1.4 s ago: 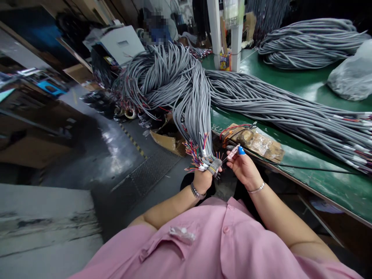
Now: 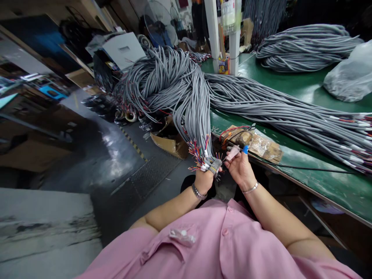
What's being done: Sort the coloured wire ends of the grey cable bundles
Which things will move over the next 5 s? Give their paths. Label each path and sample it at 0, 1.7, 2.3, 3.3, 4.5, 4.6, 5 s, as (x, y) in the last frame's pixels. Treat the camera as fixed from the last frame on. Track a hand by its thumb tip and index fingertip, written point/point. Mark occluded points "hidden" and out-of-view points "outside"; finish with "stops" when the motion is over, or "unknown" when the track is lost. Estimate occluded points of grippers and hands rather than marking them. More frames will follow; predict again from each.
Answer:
grey cable bundle with coloured wire ends: (196, 120) (175, 127) (187, 123) (193, 125) (190, 122) stops
left hand: (219, 160)/(220, 165) (195, 169)/(202, 160) (215, 176)/(217, 169) (219, 181)/(214, 180) (218, 177)/(215, 177) (218, 178)/(214, 178) (214, 169)/(214, 171)
right hand: (246, 147)/(233, 151) (215, 185)/(215, 179) (212, 183)/(214, 176) (217, 173)/(218, 170) (216, 169)/(219, 169) stops

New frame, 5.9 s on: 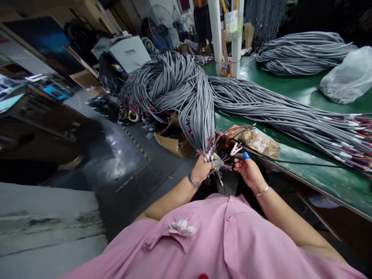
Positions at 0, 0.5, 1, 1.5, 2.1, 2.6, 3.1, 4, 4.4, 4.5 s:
left hand: (224, 163)/(218, 165) (228, 163)/(224, 164) (231, 163)/(227, 164) (230, 163)/(225, 164) (230, 161)/(224, 165) stops
right hand: (244, 154)/(237, 158) (244, 146)/(235, 152) (241, 144)/(236, 147) (243, 143)/(236, 147) (241, 145)/(234, 149) (241, 144)/(235, 147) (242, 143)/(234, 148) stops

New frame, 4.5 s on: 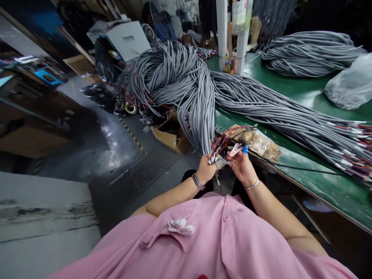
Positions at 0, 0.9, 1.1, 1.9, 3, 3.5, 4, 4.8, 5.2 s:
left hand: (226, 161)/(220, 166) (225, 168)/(218, 170) (227, 169)/(219, 172) (224, 163)/(220, 167) (226, 168)/(220, 170) (225, 173)/(220, 173) (220, 174)/(215, 174) unknown
right hand: (244, 147)/(234, 152) (225, 164)/(225, 162) (225, 165)/(224, 162) (243, 156)/(233, 158) (237, 160)/(231, 168) (227, 169)/(228, 171) (221, 172)/(219, 170) (215, 164)/(217, 165) (220, 165)/(221, 166)

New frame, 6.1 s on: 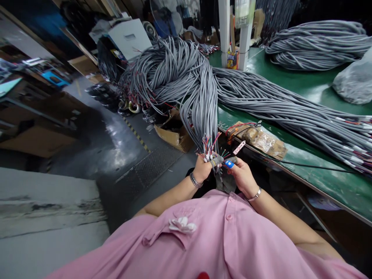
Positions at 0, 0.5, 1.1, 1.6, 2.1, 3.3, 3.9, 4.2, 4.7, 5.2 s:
left hand: (223, 158)/(221, 161) (222, 162)/(218, 165) (231, 163)/(226, 164) (234, 160)/(229, 163) (233, 161)/(227, 165) (230, 166)/(225, 168) (228, 164)/(224, 168) (230, 169)/(225, 170) (225, 164)/(222, 167) (228, 167)/(222, 168)
right hand: (227, 163)/(228, 164) (236, 161)/(231, 159) (246, 147)/(237, 150) (247, 142)/(238, 146) (249, 145)/(236, 151) (231, 163)/(230, 162) (229, 161)/(229, 162) (227, 160)/(228, 162) stops

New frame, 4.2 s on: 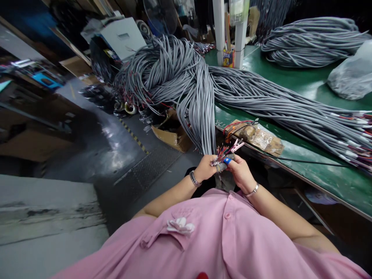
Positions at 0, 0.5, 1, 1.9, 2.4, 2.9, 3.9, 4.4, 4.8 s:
left hand: (228, 167)/(223, 168) (223, 162)/(220, 165) (226, 165)/(220, 167) (226, 157)/(222, 160) (232, 158)/(227, 161) (233, 159)/(227, 162) (231, 156)/(227, 160) (227, 158)/(224, 160) (228, 156)/(224, 159)
right hand: (225, 159)/(226, 160) (225, 158)/(227, 161) (223, 158)/(225, 160) (245, 142)/(235, 147) (244, 141)/(238, 144) (248, 140)/(238, 145) (243, 138)/(236, 143) (247, 140)/(236, 144) (246, 142)/(236, 146)

